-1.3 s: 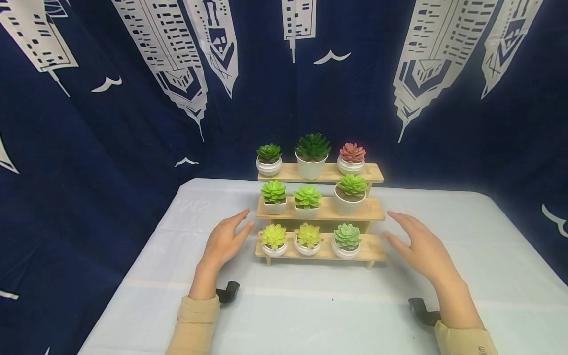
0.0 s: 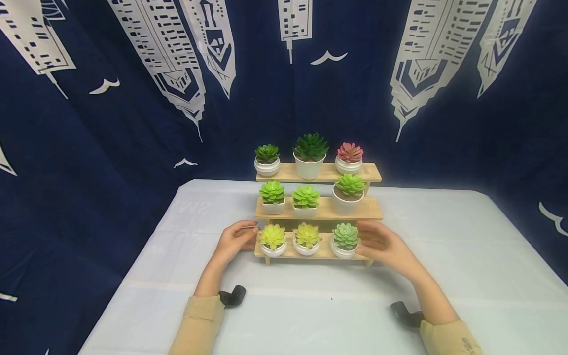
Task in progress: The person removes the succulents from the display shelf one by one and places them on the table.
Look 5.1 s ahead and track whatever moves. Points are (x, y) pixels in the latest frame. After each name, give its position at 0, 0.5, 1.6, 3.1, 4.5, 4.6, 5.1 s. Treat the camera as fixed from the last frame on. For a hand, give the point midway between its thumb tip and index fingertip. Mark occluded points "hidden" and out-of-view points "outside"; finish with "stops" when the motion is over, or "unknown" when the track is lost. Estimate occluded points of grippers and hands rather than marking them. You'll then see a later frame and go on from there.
pale green succulent in white pot: (344, 241) (344, 241) (345, 241) (343, 245) (317, 282) (317, 285) (317, 288)
right hand: (364, 236) (360, 238) (355, 243) (350, 248) (324, 284) (324, 286) (324, 289)

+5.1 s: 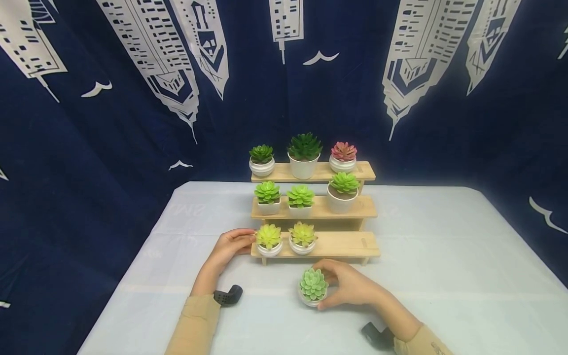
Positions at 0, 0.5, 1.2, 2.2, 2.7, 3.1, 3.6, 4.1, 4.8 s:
pink-tipped yellow-green succulent in white pot: (303, 238) (303, 238) (303, 238) (303, 238) (303, 238) (304, 238) (309, 235) (318, 231) (346, 219)
right hand: (321, 288) (320, 287) (323, 284) (323, 242) (314, 240) (314, 239) (320, 237) (330, 232) (358, 221)

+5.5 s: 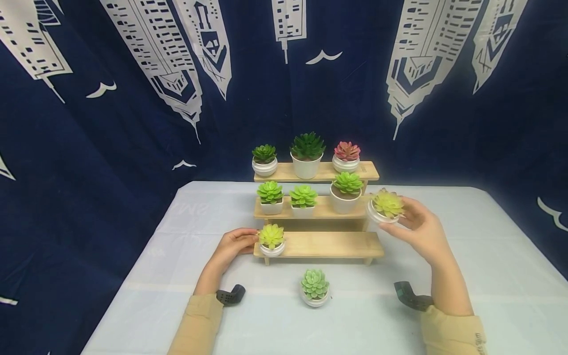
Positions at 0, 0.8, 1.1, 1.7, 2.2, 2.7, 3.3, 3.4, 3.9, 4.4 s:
pink-tipped yellow-green succulent in white pot: (386, 207) (406, 206) (409, 210) (415, 215) (419, 220) (422, 222) (427, 222) (430, 221) (438, 216) (438, 213)
right hand: (393, 211) (418, 208) (419, 210) (426, 216) (430, 221) (431, 223) (437, 224) (439, 224) (448, 218) (449, 215)

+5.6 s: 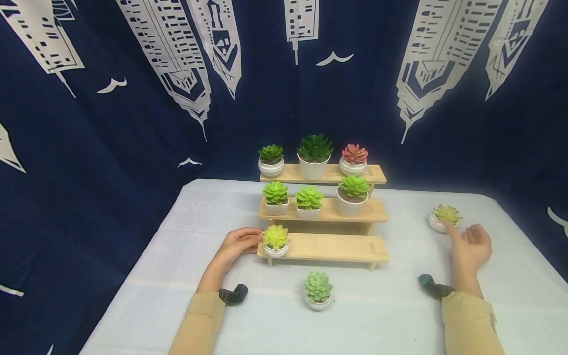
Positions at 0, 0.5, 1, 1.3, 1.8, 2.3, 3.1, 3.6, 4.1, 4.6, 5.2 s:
right hand: (468, 224) (473, 224) (458, 216) (444, 210) (424, 201) (401, 202) (362, 216) (338, 227) (320, 236) (301, 243) (291, 243)

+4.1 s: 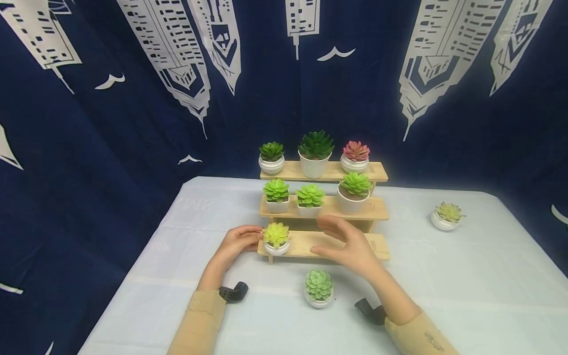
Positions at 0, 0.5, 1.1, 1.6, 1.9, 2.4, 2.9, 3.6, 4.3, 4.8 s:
bright yellow-green succulent in white pot: (276, 239) (276, 239) (276, 239) (276, 238) (277, 239) (279, 240) (284, 234) (310, 218) (346, 211) (368, 217)
right hand: (321, 234) (302, 241) (292, 241) (286, 241) (284, 241) (286, 243) (291, 237) (318, 221) (353, 213) (375, 220)

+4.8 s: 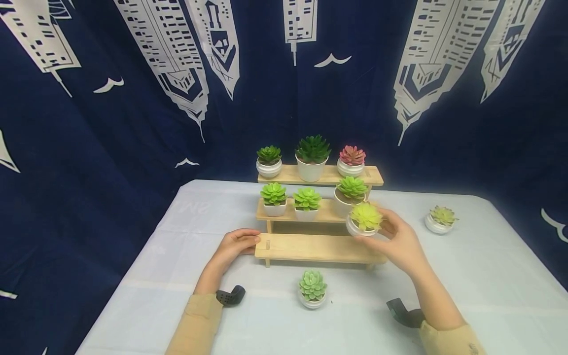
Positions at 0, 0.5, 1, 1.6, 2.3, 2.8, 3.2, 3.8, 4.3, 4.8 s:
bright yellow-green succulent in white pot: (364, 220) (381, 231) (397, 239) (400, 248) (398, 253) stops
right hand: (371, 223) (389, 234) (404, 241) (409, 249) (407, 256) (407, 257) (408, 249) (402, 227) (388, 211) (371, 203)

